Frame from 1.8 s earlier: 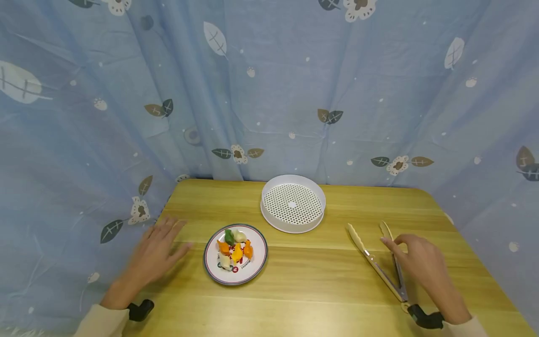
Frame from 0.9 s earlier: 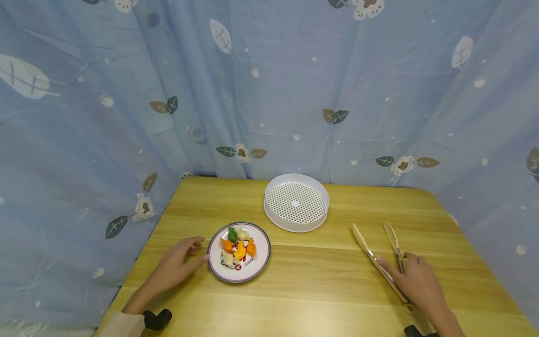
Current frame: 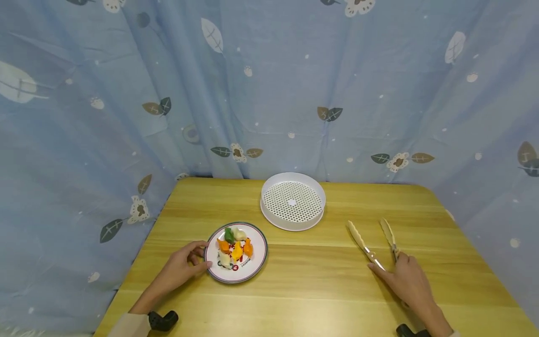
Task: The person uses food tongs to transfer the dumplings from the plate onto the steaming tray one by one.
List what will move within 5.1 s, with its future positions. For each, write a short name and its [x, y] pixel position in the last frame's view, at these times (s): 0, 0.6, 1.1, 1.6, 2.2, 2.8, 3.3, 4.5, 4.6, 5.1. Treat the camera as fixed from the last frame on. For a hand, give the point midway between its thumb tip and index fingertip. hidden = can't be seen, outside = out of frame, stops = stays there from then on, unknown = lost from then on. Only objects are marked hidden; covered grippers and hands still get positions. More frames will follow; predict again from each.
metal food tongs with cream tips: [384, 256] [384, 247] [372, 239] [358, 231] [326, 243] [307, 250] [289, 258] [281, 258] [281, 258] [288, 251]
orange dumpling: [248, 247] [248, 247] [248, 247] [248, 247] [248, 247] [248, 247] [248, 247] [248, 244] [248, 244] [256, 235]
right hand: [383, 266] [387, 250] [370, 250] [355, 240] [326, 250] [307, 254] [290, 266] [284, 265] [284, 265] [290, 257]

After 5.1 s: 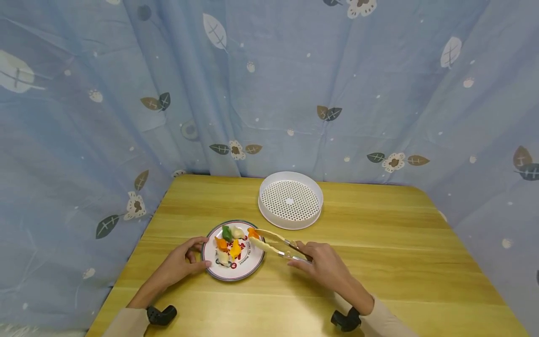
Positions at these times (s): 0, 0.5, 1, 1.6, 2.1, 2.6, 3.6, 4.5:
metal food tongs with cream tips: [286, 249] [295, 235] [307, 217] [313, 202] [316, 195] [314, 195] [311, 199] [287, 226]
orange dumpling: [253, 233] [263, 217] [278, 196] [288, 184] [295, 181] [295, 183] stops
right hand: [288, 255] [297, 241] [309, 223] [314, 207] [317, 205] [315, 203] [315, 210] [288, 232]

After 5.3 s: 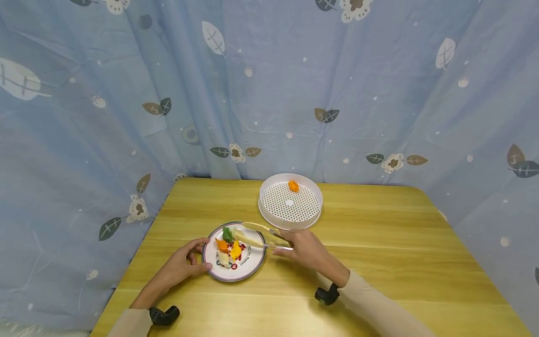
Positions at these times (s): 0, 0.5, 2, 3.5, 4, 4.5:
metal food tongs with cream tips: [272, 239] [268, 240] [281, 220] [302, 197] stops
white dumpling: [237, 233] [238, 233] [252, 205] [281, 185] stops
right hand: [273, 247] [269, 248] [284, 228] [302, 204] stops

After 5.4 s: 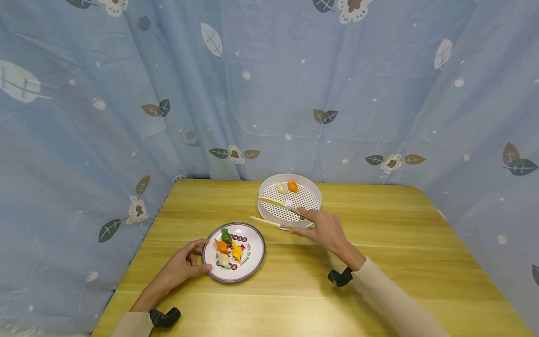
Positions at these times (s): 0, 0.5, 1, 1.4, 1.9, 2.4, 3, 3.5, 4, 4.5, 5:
metal food tongs with cream tips: [291, 218] [280, 237] [274, 252] [274, 258] [272, 257] [274, 257] [280, 247] [286, 236] [298, 216] [300, 204] [298, 200]
yellow dumpling: [237, 252] [237, 252] [237, 252] [237, 252] [237, 251] [239, 247] [248, 232] [256, 219] [271, 198] [277, 192] [277, 190]
right hand: [291, 220] [285, 244] [279, 263] [273, 261] [272, 262] [274, 259] [281, 252] [289, 238] [301, 218] [300, 208] [299, 207]

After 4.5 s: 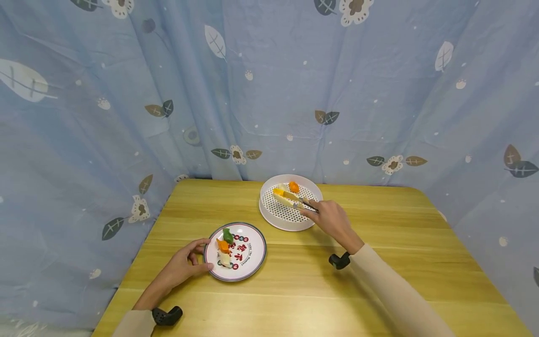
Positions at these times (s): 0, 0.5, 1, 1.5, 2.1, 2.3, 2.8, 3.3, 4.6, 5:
metal food tongs with cream tips: [301, 204] [299, 201] [298, 201] [299, 201] [299, 205] [297, 210] [284, 221] [269, 234] [258, 243] [258, 242]
right hand: [301, 209] [300, 207] [297, 206] [300, 205] [301, 208] [297, 213] [286, 225] [273, 242] [263, 246] [264, 245]

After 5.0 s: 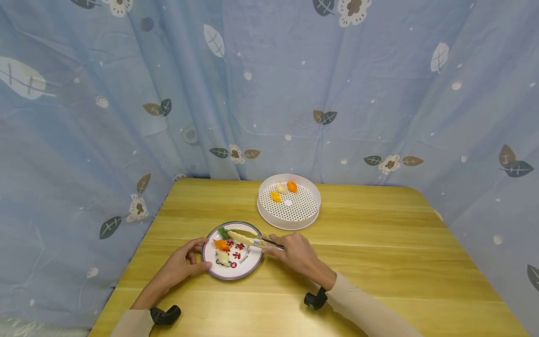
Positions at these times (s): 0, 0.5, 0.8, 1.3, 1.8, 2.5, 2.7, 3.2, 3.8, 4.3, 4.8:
metal food tongs with cream tips: [257, 241] [263, 236] [271, 231] [293, 218] [305, 212] [299, 212] [299, 211] [296, 217] [275, 233] [263, 247] [260, 251]
green dumpling: [224, 233] [228, 227] [233, 221] [258, 203] [275, 198] [272, 203] stops
right hand: [263, 244] [267, 242] [273, 239] [296, 222] [308, 216] [302, 216] [302, 216] [296, 221] [277, 240] [266, 251] [262, 255]

